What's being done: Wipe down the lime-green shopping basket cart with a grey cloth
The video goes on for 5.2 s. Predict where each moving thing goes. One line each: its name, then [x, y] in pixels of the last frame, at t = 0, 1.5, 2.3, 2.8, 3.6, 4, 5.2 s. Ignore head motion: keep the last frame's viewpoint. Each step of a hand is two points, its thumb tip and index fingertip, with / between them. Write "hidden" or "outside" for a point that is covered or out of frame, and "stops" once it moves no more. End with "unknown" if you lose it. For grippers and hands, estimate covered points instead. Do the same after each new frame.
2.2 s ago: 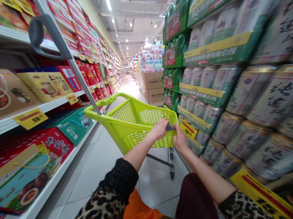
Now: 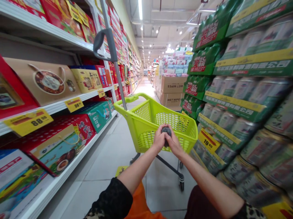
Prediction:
grey cloth: [166, 132] [132, 123] [148, 141] [145, 132] [154, 157] [158, 132] [171, 146]
left hand: [163, 132]/[167, 126] [130, 143]/[126, 135] [140, 150]/[138, 140] [143, 147]/[140, 138] [151, 152]/[154, 150] [148, 149]/[148, 147] [167, 157]/[163, 145]
right hand: [167, 135]/[168, 125] [133, 129]/[128, 128] [149, 148]/[145, 146] [148, 137]/[143, 135] [155, 159]/[148, 152] [161, 136]/[152, 135] [175, 149]/[167, 147]

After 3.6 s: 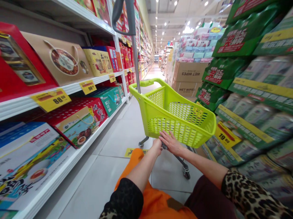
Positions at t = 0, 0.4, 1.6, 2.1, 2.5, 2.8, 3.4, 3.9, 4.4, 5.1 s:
grey cloth: [164, 144] [171, 120] [183, 135] [187, 146] [192, 135] [187, 144] [177, 141] [167, 128] [162, 116] [155, 115]
left hand: [161, 138]/[164, 137] [159, 136]/[158, 133] [177, 145]/[174, 134] [181, 149]/[178, 137] unknown
right hand: [164, 145]/[158, 138] [174, 124]/[165, 122] [186, 139]/[178, 136] [190, 150]/[184, 147] [197, 140]/[189, 137] [190, 147]/[184, 145] [179, 144]/[173, 142] [170, 132]/[164, 130] [164, 120]/[158, 117] [157, 117]/[150, 114]

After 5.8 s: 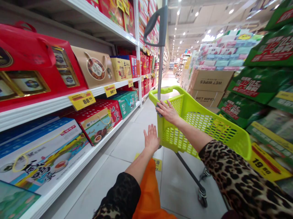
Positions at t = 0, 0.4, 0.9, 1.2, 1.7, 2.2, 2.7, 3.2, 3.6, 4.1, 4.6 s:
lime-green shopping basket cart: [192, 125] [194, 127] [193, 125] [193, 124] [192, 125] [192, 127] [190, 126] [191, 127] [193, 128] [197, 131] [201, 132]
grey cloth: [159, 109] [161, 134] [163, 114] [164, 125] [178, 117] [233, 148] [237, 146] [205, 129] [211, 132] [187, 121] [191, 124]
left hand: [158, 137]/[154, 126] [156, 137]/[152, 127] [158, 135]/[155, 124] [160, 135]/[157, 124] [166, 129]/[163, 118] [185, 125]/[185, 115] [189, 129]/[187, 117] [178, 128]/[181, 115] [172, 125]/[178, 113] [178, 134]/[183, 122] [162, 115]/[164, 104]
right hand: [161, 112]/[156, 110] [160, 135]/[158, 134] [165, 117]/[161, 114] [166, 125]/[162, 123] [182, 120]/[177, 116] [237, 155]/[228, 145] [233, 147]/[234, 140] [204, 131]/[205, 126] [212, 134]/[212, 130] [189, 124]/[188, 119] [192, 127]/[189, 120]

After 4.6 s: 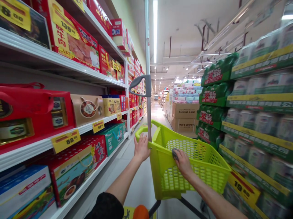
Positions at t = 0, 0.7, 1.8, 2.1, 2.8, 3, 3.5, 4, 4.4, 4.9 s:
lime-green shopping basket cart: [183, 161] [178, 160] [181, 160] [180, 159] [176, 156] [174, 154] [172, 154] [175, 153] [175, 153] [171, 152]
grey cloth: [175, 154] [144, 102] [147, 140] [148, 144] [147, 159] [154, 169] [173, 150] [183, 148] [172, 145] [176, 147]
left hand: [148, 148]/[149, 137] [150, 152]/[151, 138] [143, 156]/[139, 140] [142, 157]/[139, 142] [139, 147]/[138, 133] [140, 147]/[142, 134] [142, 148]/[142, 135] [150, 149]/[150, 137] [159, 153]/[159, 141] [174, 160]/[174, 144]
right hand: [176, 156]/[173, 150] [147, 111]/[142, 108] [147, 145]/[143, 142] [149, 153]/[144, 151] [148, 167]/[145, 165] [154, 175]/[153, 175] [177, 155]/[172, 150] [185, 151]/[181, 146] [175, 148]/[170, 142] [180, 152]/[175, 144]

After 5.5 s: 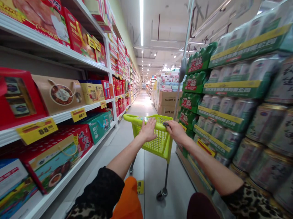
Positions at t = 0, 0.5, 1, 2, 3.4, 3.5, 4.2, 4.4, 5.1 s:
lime-green shopping basket cart: [153, 133] [160, 136] [162, 135] [166, 134] stops
grey cloth: [166, 125] [161, 122] [164, 120] [163, 118] [171, 119] [164, 120] [168, 120] [170, 120] [177, 120]
right hand: [167, 126]/[163, 124] [163, 122]/[160, 119] [165, 121]/[163, 120] [164, 119]/[163, 121] [169, 120]/[168, 120] [164, 121]/[162, 121] [169, 124]/[166, 120] [172, 124]/[169, 120] [178, 124]/[175, 120]

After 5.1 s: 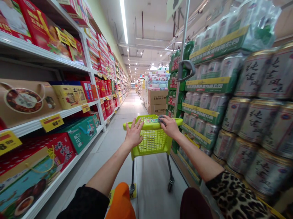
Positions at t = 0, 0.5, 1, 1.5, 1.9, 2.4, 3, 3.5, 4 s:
lime-green shopping basket cart: [151, 135] [152, 135] [151, 135] [152, 138] [152, 140] [152, 140] [151, 141] [150, 142] [150, 144]
grey cloth: [162, 120] [150, 121] [161, 121] [163, 119] [163, 119] [160, 117] [149, 122] [145, 122] [153, 122]
right hand: [162, 123]/[160, 120] [153, 123]/[150, 118] [160, 121]/[161, 116] [164, 119]/[161, 118] [163, 120]/[161, 117] [159, 117]/[158, 113] [151, 125]/[149, 121] [148, 125]/[145, 118] [155, 125]/[152, 120]

